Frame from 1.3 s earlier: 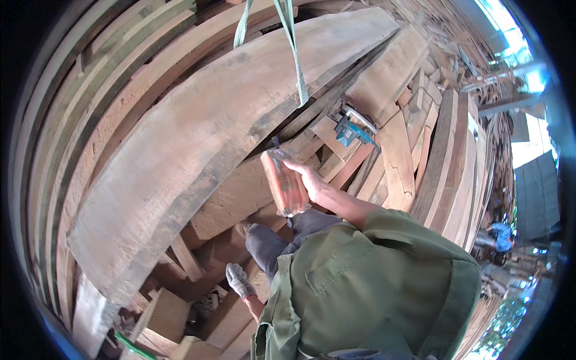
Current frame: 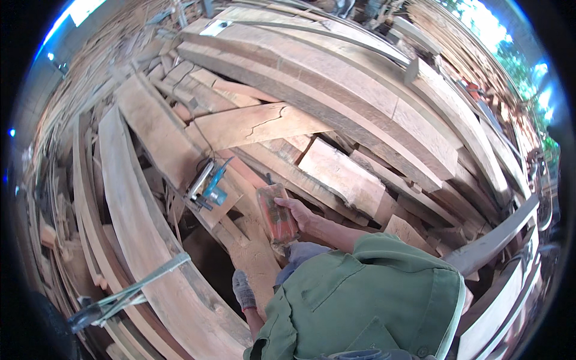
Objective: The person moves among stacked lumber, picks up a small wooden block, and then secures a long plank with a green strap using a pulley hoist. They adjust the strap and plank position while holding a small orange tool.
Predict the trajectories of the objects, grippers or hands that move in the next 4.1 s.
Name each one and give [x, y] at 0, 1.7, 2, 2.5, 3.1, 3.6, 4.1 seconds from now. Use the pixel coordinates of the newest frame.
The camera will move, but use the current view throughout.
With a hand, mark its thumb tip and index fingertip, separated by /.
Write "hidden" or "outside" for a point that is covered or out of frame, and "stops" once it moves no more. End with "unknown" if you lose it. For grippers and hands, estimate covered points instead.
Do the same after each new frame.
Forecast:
orange remote control in plastic wrap: [278, 214] [340, 147] [359, 104] [380, 99] [377, 92] [361, 92] [335, 129]
left hand: [239, 274]/[238, 269] [293, 270]/[294, 272] [365, 269]/[368, 274] [410, 242]/[415, 250] [417, 222]/[422, 230] [405, 209]/[406, 215] [360, 171]/[353, 173]
right hand: [276, 200]/[271, 204] [344, 133]/[335, 136] [361, 95]/[356, 99] [381, 87]/[377, 87] [376, 84]/[370, 85] [359, 85]/[357, 87] [325, 121]/[326, 131]

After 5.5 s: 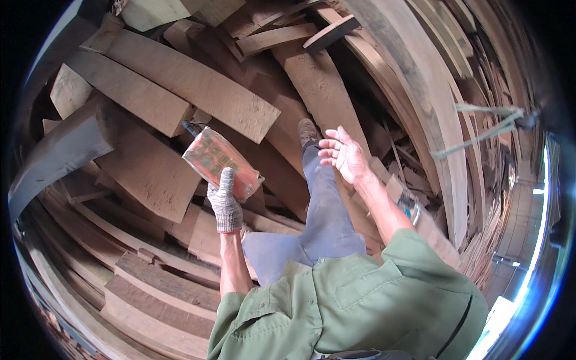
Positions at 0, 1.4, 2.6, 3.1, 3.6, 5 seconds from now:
orange remote control in plastic wrap: [222, 164] [205, 110] [197, 119] [197, 118] [198, 117] [206, 113]
light tan wooden block: [275, 38] [295, 58] [400, 71] [392, 64] [388, 61] [374, 56]
left hand: [227, 172]/[225, 165] [214, 111]/[197, 110] [204, 115]/[190, 115] [204, 113]/[190, 114] [203, 112]/[191, 112] [204, 112]/[196, 109]
right hand: [341, 129]/[326, 133] [291, 69]/[292, 72] [402, 68]/[405, 70] [395, 65]/[398, 67] [392, 60]/[396, 63] [322, 46]/[330, 51]

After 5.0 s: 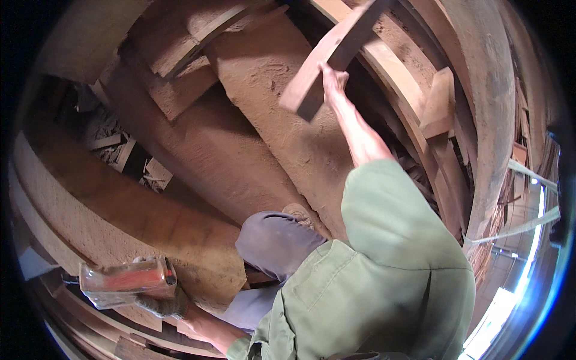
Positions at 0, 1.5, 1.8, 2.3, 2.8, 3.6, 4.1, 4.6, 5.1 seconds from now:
orange remote control in plastic wrap: [126, 281] [123, 278] [121, 266] outside outside outside outside outside outside
reddish wooden block with dark side: [331, 56] [347, 114] [347, 115] [347, 115] [347, 115] [347, 115] hidden hidden hidden
left hand: [122, 293]/[111, 269] [132, 288]/[114, 275] [128, 278]/[116, 258] outside/[256, 356] outside outside outside stops
right hand: [320, 66]/[333, 72] [335, 132]/[349, 129] [282, 221]/[287, 185] outside/[265, 353] outside outside/[286, 357] outside outside/[283, 356] outside/[281, 356]

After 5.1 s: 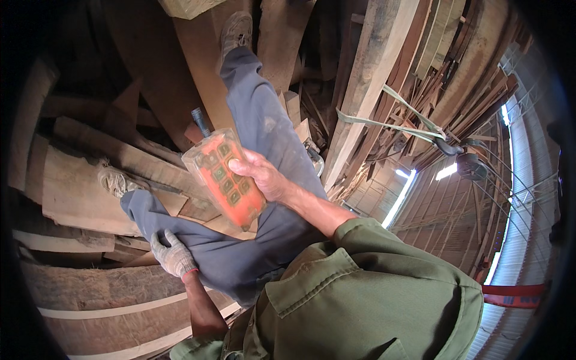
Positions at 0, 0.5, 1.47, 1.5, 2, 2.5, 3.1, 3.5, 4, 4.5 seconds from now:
orange remote control in plastic wrap: [225, 178] [223, 181] [238, 190] [243, 191] [361, 179] [392, 175] [370, 220] [369, 219] [366, 210] [373, 207]
hoist pulley block with hook: [469, 166] [469, 166] [469, 166] [469, 166] [469, 166] [469, 166] [470, 128] [469, 120] [470, 129] [464, 122]
left hand: [167, 232]/[155, 234] [166, 232]/[154, 234] [153, 234]/[138, 236] [149, 234]/[134, 236] [135, 163]/[118, 154] [436, 104]/[436, 91] [430, 102]/[434, 107] [423, 99]/[427, 98] [425, 108]/[427, 110] [420, 109]/[421, 108]
right hand: [232, 162]/[214, 149] [230, 163]/[211, 152] [249, 173]/[220, 163] [257, 175]/[226, 163] [373, 168]/[361, 152] [394, 180]/[391, 169] [368, 231]/[363, 220] [365, 231]/[360, 219] [363, 219]/[357, 207] [371, 213]/[364, 202]

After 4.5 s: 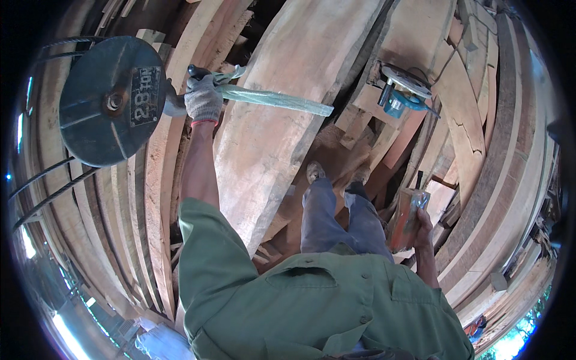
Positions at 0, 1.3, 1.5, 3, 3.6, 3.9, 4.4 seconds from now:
orange remote control in plastic wrap: [408, 220] [404, 175] [406, 170] [481, 113] outside outside outside
green lifting strap: [268, 99] [258, 92] [263, 89] [302, 53] [323, 52] [360, 59] [384, 53]
hoist pulley block with hook: [113, 101] [127, 105] [129, 105] [105, 103] [105, 103] [105, 103] hidden
left hand: [215, 84]/[209, 78] [203, 84]/[199, 78] [207, 71]/[204, 65] [299, 45]/[297, 44] [354, 33]/[353, 37] [380, 24]/[377, 31] [405, 18]/[403, 26]
right hand: [421, 210]/[410, 203] [413, 159]/[401, 154] [417, 154]/[405, 151] [498, 105]/[477, 94] outside outside outside

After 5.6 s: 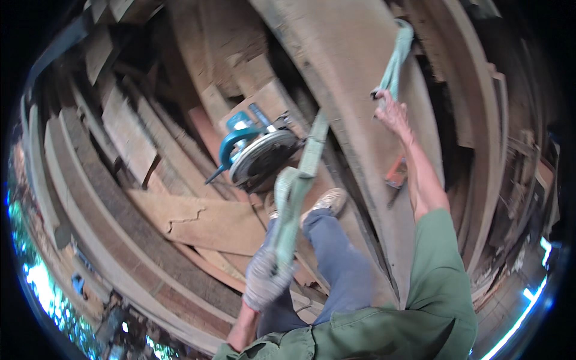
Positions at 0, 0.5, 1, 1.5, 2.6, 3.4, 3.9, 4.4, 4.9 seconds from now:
green lifting strap: [301, 175] [332, 197] [356, 197] [454, 160] [418, 153] [407, 150] [412, 140] [398, 166] [412, 149]
left hand: [295, 265]/[289, 255] [318, 262]/[311, 254] [360, 235]/[350, 229] [425, 181]/[427, 167] [412, 163]/[410, 155] [338, 242]/[339, 239] [379, 252]/[381, 245] [310, 307]/[313, 304] [357, 328]/[371, 322]
right hand: [381, 112]/[381, 96] [498, 221]/[501, 210] [414, 197]/[425, 180] [436, 179]/[419, 158] [404, 178]/[403, 169] [416, 150]/[418, 148] [396, 135]/[388, 136] [371, 166]/[365, 170] [403, 116]/[393, 120]

